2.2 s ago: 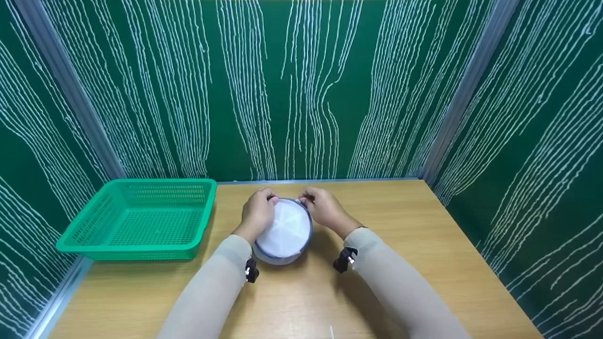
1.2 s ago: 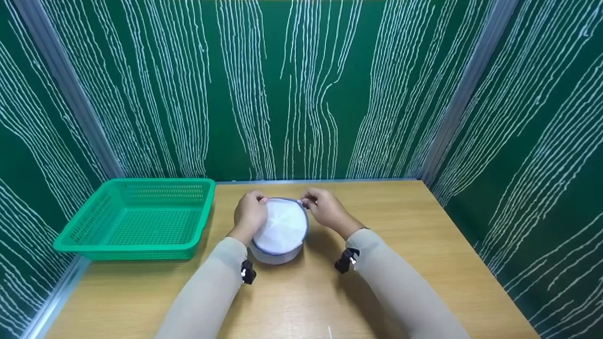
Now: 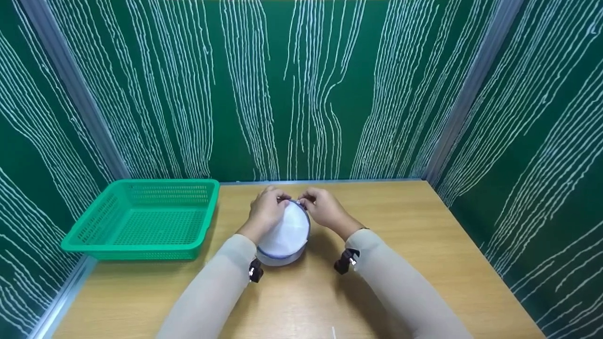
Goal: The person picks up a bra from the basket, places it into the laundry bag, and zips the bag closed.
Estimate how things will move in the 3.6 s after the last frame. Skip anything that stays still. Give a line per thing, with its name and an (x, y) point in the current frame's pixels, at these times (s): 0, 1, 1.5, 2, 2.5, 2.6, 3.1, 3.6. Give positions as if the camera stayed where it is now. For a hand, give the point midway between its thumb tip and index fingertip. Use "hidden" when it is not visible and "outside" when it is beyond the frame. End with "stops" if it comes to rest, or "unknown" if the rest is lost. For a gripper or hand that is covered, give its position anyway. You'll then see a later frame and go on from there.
left hand: (300, 197) (289, 198) (284, 199) (276, 199) stops
right hand: (312, 200) (314, 202) (315, 201) (316, 203) (316, 205) (316, 206) (318, 208) (322, 208)

